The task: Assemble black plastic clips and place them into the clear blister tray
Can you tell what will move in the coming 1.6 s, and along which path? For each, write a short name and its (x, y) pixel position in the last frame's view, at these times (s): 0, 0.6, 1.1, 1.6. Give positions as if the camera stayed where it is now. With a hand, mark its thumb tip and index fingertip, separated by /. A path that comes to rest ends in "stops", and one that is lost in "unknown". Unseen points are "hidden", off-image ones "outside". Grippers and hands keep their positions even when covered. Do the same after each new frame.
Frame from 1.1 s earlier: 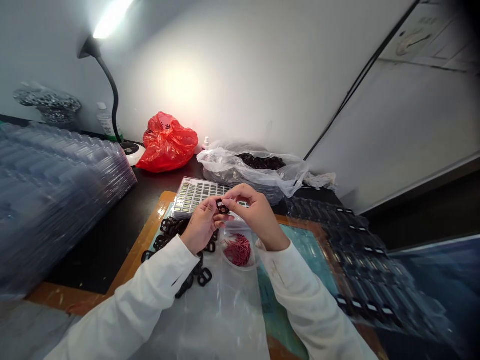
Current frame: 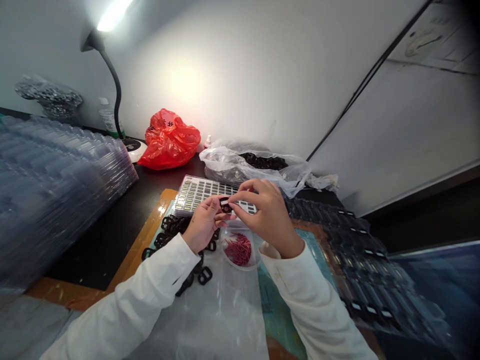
right hand: (233, 202)/(231, 202) (233, 202)/(225, 201) (229, 206)/(222, 204) (225, 212)/(221, 189)

